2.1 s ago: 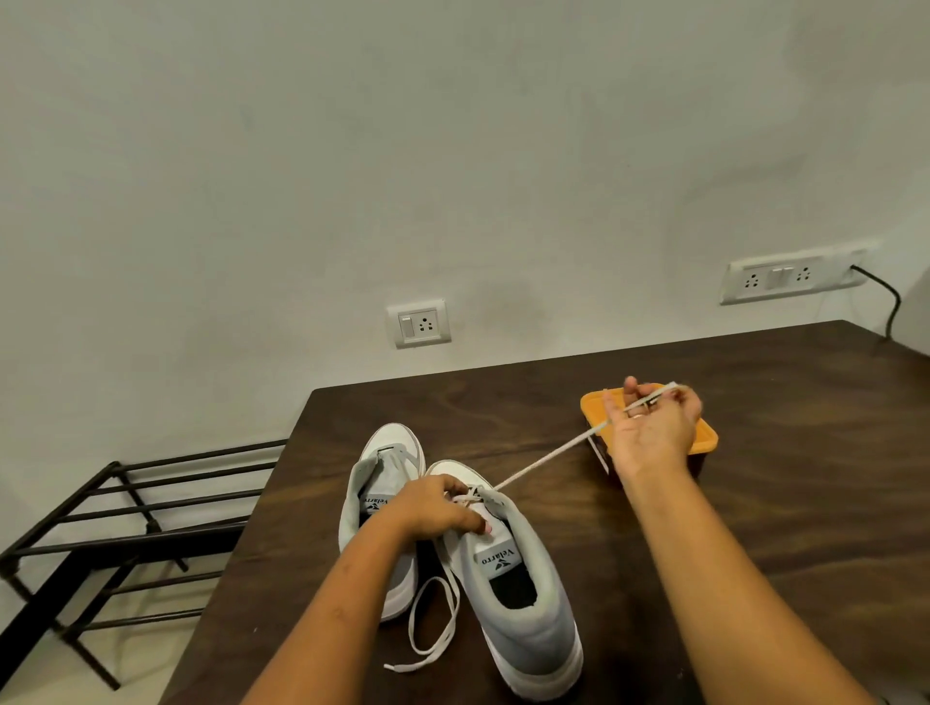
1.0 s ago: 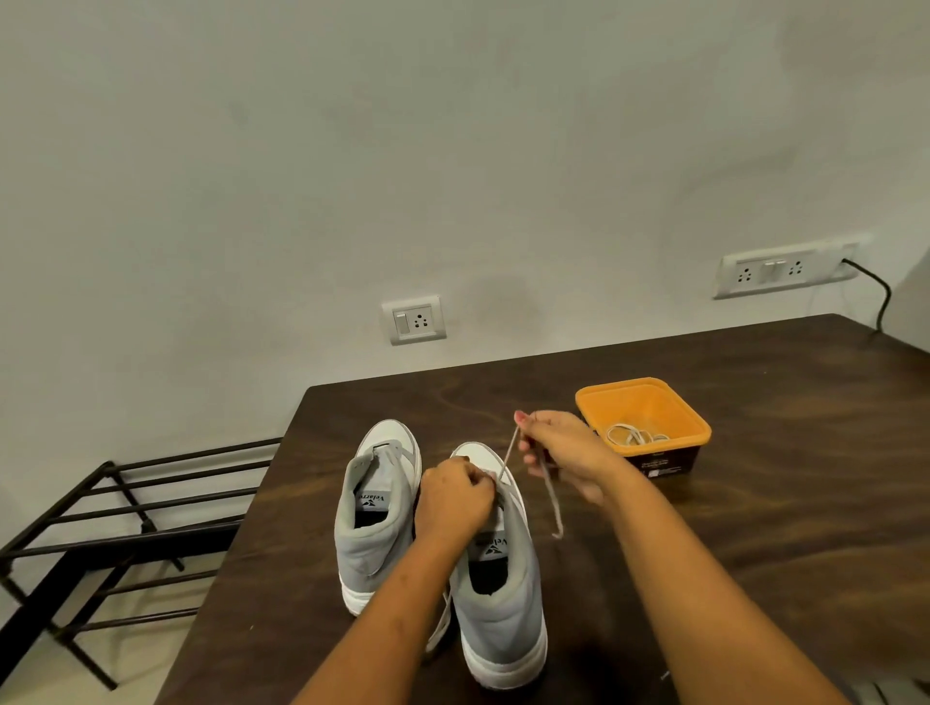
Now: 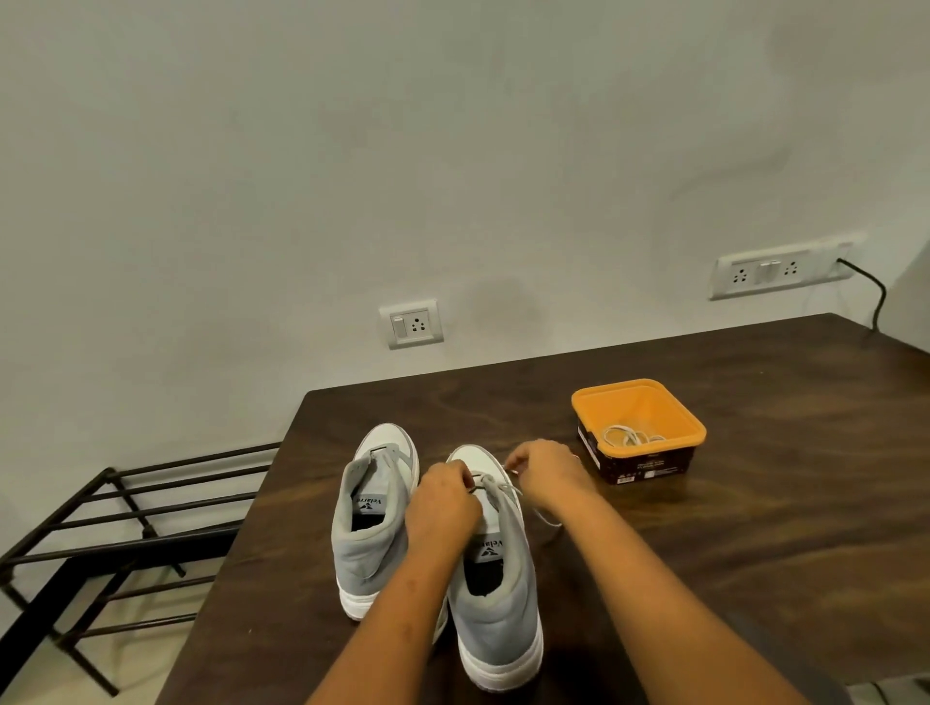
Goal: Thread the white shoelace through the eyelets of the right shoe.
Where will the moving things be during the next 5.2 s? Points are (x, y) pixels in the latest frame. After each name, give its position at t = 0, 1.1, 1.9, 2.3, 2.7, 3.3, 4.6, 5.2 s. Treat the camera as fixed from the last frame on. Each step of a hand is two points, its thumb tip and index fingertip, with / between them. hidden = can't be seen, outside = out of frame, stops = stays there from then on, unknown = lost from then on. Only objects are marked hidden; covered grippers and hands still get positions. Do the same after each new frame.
grey and white sneaker: (493, 571) (489, 571) (489, 573) (491, 571) (491, 571) (489, 571) (469, 559) (471, 564)
white shoelace: (497, 486) (466, 481) (474, 480) (480, 483) (482, 481) (478, 480) (495, 468) (472, 476)
left hand: (456, 491)/(470, 479) (450, 492)/(451, 478) (451, 484)/(469, 467) (446, 488)/(475, 477) (445, 485)/(468, 470) (447, 486)/(465, 474) (466, 466)/(483, 453) (442, 467)/(453, 472)
right hand: (527, 472)/(503, 464) (486, 444)/(490, 444) (490, 481)/(487, 482) (521, 451)/(508, 459) (498, 441)/(487, 449) (495, 484)/(486, 478) (510, 475)/(492, 474) (504, 478)/(495, 482)

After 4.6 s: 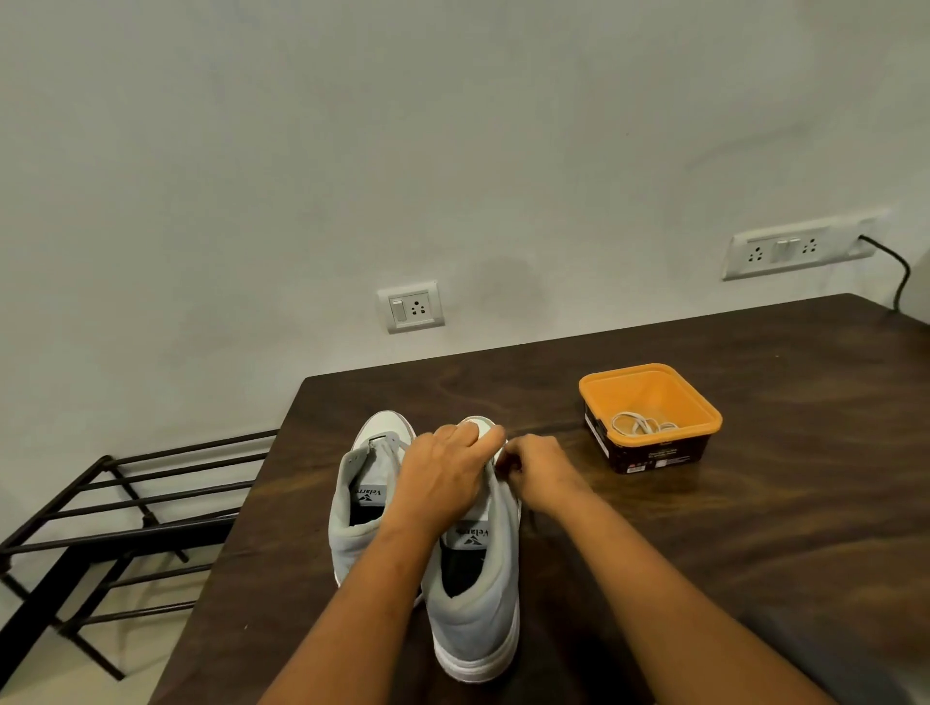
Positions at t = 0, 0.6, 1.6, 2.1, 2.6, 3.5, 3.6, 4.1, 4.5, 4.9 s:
grey and white sneaker: (474, 555) (475, 558) (477, 545) (478, 549) (481, 552) (484, 553) (482, 551) (500, 570) stops
white shoelace: (500, 459) (476, 467) (487, 463) (498, 460) (509, 460) (514, 477) (508, 474) (509, 480) (486, 483) (487, 480)
left hand: (470, 458)/(488, 444) (445, 458)/(456, 463) (461, 461)/(446, 440) (453, 457)/(462, 447) (491, 449)/(479, 414) (490, 456)/(503, 444) (463, 466)/(471, 460) (469, 495)/(478, 483) (471, 502)/(483, 494) (473, 496)/(481, 494)
right hand: (516, 466)/(497, 465) (510, 470)/(500, 473) (544, 456)/(527, 464) (585, 393)/(580, 390) (519, 392)/(512, 383) (576, 435)/(548, 423) (574, 426)/(542, 406) (524, 438)/(497, 434) (490, 481)/(488, 487) (495, 477)/(497, 490)

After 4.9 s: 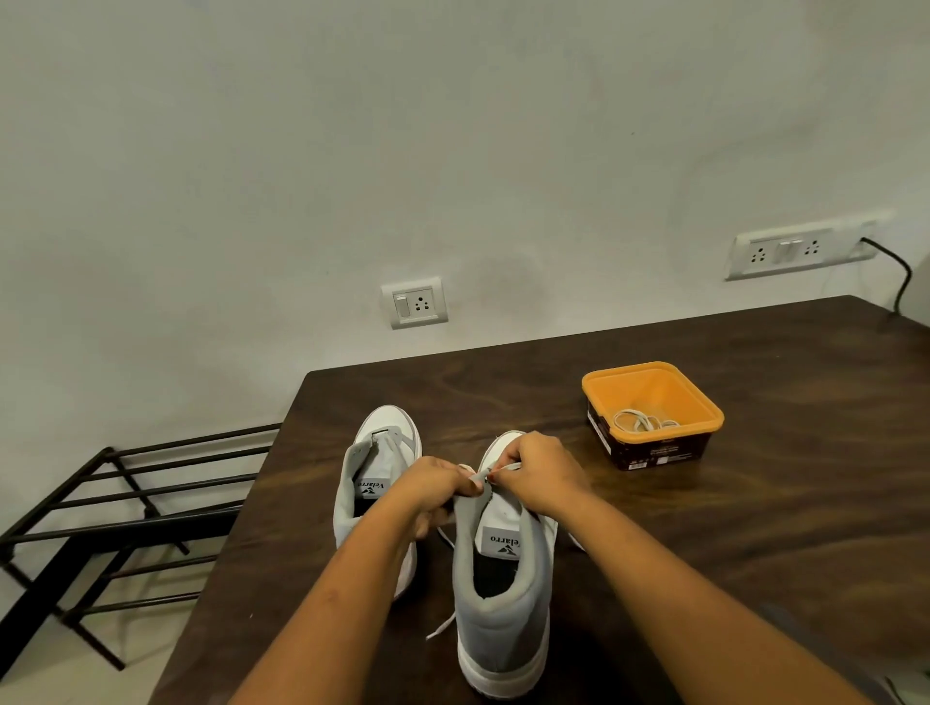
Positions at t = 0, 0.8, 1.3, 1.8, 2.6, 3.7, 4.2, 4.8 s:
grey and white sneaker: (503, 567) (504, 565) (504, 567) (504, 568) (505, 569) (507, 569) (512, 540) (511, 543)
white shoelace: (491, 474) (484, 476) (486, 472) (468, 469) (463, 480) (503, 476) (484, 452) (481, 438)
left hand: (477, 490)/(485, 488) (474, 484)/(487, 487) (475, 485)/(481, 488) (402, 417)/(414, 407) (411, 410)/(420, 420) (476, 468)/(477, 460) (437, 406)/(457, 415) (465, 390)/(487, 375)
right hand: (499, 471)/(501, 484) (496, 478)/(489, 488) (482, 480)/(483, 467) (492, 485)/(483, 484) (497, 488)/(485, 485) (523, 467)/(522, 463) (524, 461)/(511, 452) (461, 415)/(458, 431)

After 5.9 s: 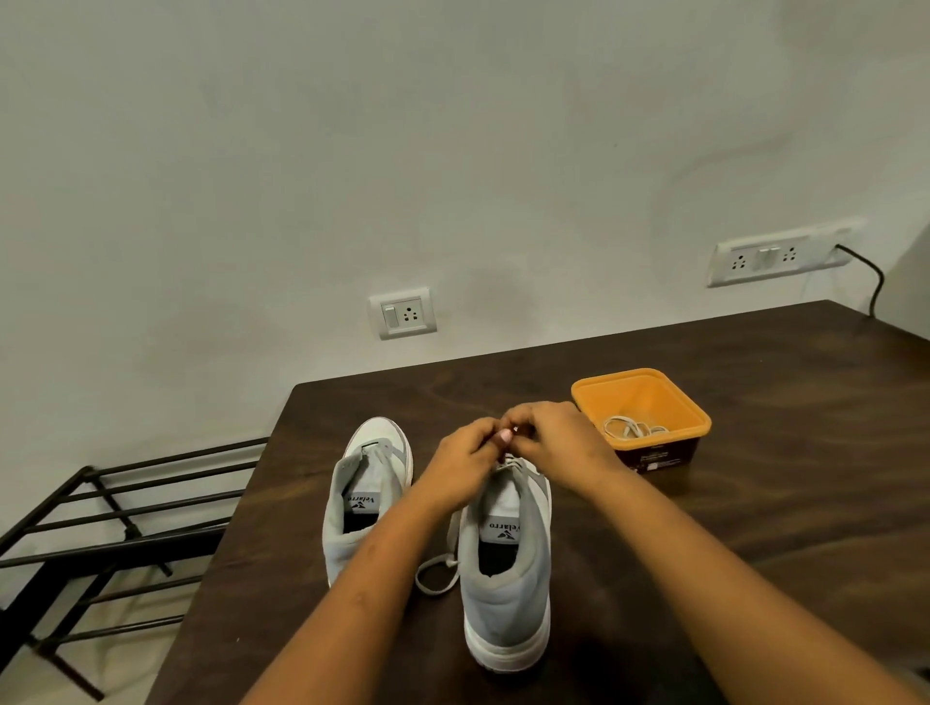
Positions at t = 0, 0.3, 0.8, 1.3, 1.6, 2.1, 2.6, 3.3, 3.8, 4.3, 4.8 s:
white shoelace: (509, 461) (504, 462) (512, 471) (515, 472) (510, 474) (517, 474) (524, 468) (515, 464) (521, 465) (524, 447) (516, 471)
left hand: (509, 431)/(518, 443) (492, 447)/(498, 460) (509, 462)/(500, 461) (513, 454)/(514, 459) (503, 457)/(503, 460) (503, 461)/(509, 466) (489, 466)/(501, 458) (473, 473)/(473, 445) (490, 480)/(488, 468) (529, 445)/(538, 411) (489, 467)/(491, 438)
right hand: (499, 437)/(492, 438) (517, 457)/(533, 464) (546, 502)/(527, 497) (548, 503)/(522, 486) (540, 503)/(516, 487) (528, 473)/(518, 483) (609, 394)/(589, 390) (585, 366)/(568, 368) (555, 361)/(547, 379) (515, 351)/(502, 381) (574, 383)/(539, 355)

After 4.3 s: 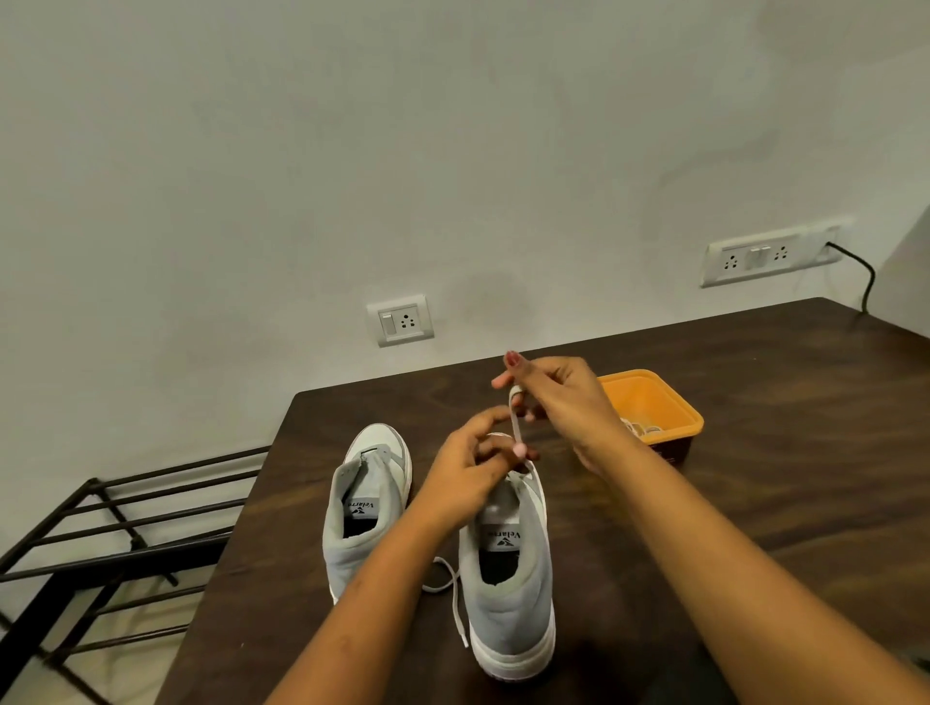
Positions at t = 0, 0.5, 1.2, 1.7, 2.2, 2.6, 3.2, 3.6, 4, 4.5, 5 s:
white shoelace: (516, 451) (510, 474) (476, 486) (479, 486) (473, 484) (473, 482) (468, 481) (471, 490) (483, 483) (481, 487) (488, 483)
left hand: (521, 449)/(529, 415) (484, 471)/(485, 443) (467, 505)/(473, 496) (467, 504)/(475, 496) (469, 501)/(479, 499) (467, 491)/(481, 492) (411, 452)/(427, 441) (440, 492)/(435, 493) (460, 469)/(473, 486) (433, 493)/(440, 509) (465, 505)/(473, 512)
right hand: (504, 358)/(493, 387) (565, 387)/(530, 360) (489, 466)/(468, 472) (487, 479)/(476, 468) (488, 472)/(477, 456) (478, 479)/(470, 474) (485, 492)/(471, 474) (500, 506)/(479, 467) (505, 518)/(500, 470) (508, 504)/(507, 478) (500, 493)/(501, 469)

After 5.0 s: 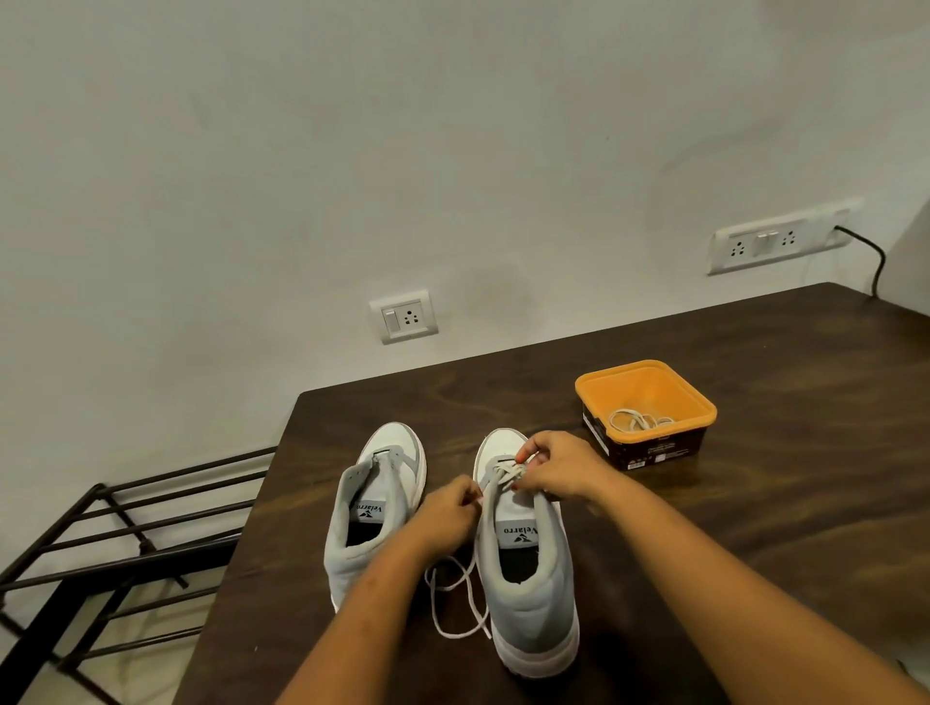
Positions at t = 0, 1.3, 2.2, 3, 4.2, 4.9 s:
white shoelace: (500, 478) (508, 468) (521, 477) (528, 477) (523, 471) (527, 467)
left hand: (477, 501)/(486, 508) (479, 412)/(484, 389) (508, 466)/(520, 457) (521, 468)/(526, 448) (497, 484)/(486, 460) (491, 475)/(495, 463)
right hand: (513, 488)/(513, 464) (501, 416)/(512, 424) (552, 493)/(536, 494) (546, 501)/(533, 489) (552, 438)/(540, 434) (547, 443)/(536, 458)

